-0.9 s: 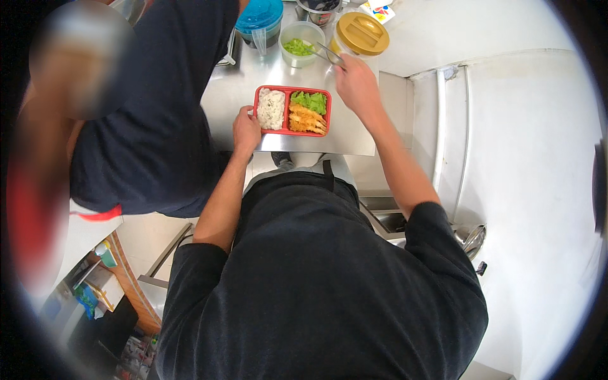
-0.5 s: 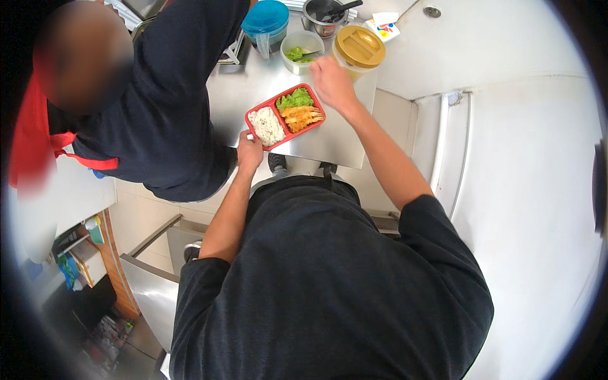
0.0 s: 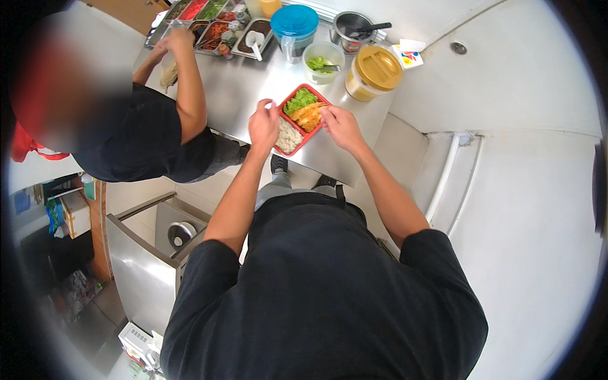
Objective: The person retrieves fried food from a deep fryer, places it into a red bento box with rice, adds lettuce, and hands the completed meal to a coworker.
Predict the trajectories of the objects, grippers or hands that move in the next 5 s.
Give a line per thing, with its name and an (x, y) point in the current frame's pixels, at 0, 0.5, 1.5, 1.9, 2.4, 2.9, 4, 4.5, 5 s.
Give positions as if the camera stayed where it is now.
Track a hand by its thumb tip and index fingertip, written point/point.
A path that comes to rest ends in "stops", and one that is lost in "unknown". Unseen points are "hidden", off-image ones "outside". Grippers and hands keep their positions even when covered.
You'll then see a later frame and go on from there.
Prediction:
glass shaker of green seasoning: hidden hidden (328, 91) (329, 90) (331, 88) (312, 96) (331, 93) (336, 95) (324, 89)
left hand: (274, 105)/(268, 102) (232, 36)/(227, 36) (296, 72)/(307, 79) (304, 72)/(317, 81) (302, 74)/(313, 82) (286, 87)/(296, 89) (270, 105)/(268, 97) (253, 120)/(256, 115) (257, 117)/(260, 111)
right hand: (324, 114)/(322, 115) (340, 171)/(338, 170) (328, 91)/(339, 86) (327, 91)/(342, 84) (329, 88)/(341, 81) (315, 98)/(326, 84) (333, 92)/(347, 80) (336, 94)/(348, 85) (327, 87)/(338, 82)

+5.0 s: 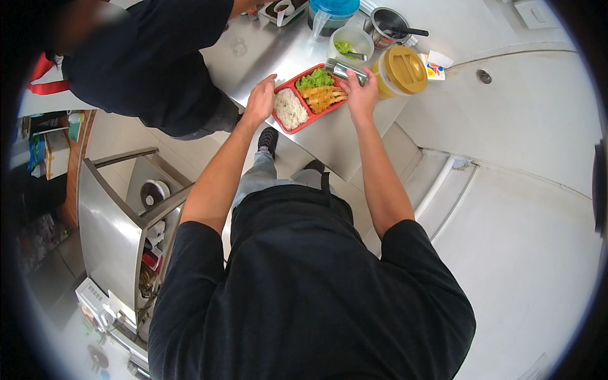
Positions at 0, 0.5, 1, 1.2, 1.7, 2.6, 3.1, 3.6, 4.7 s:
red bento box with rice, fried shrimp and lettuce: (306, 98) (306, 98) (306, 98) (306, 98) (306, 98) (299, 109) (202, 155) (151, 117) outside
glass shaker of green seasoning: (346, 72) (326, 83) outside hidden hidden hidden hidden hidden hidden
left hand: (271, 81)/(273, 76) (324, 89)/(329, 65) (282, 10)/outside outside (254, 2)/outside (220, 168)/(220, 164) (220, 225)/(214, 208) (200, 196)/(194, 183) (124, 115)/(126, 110)
right hand: (351, 71)/(361, 69) (337, 77)/(323, 78) (340, 121)/(332, 121) (348, 148)/(342, 150) (327, 133)/(323, 133) (319, 121)/(314, 120) (233, 149)/(232, 151) (168, 112)/(168, 113) (255, 7)/(257, 5)

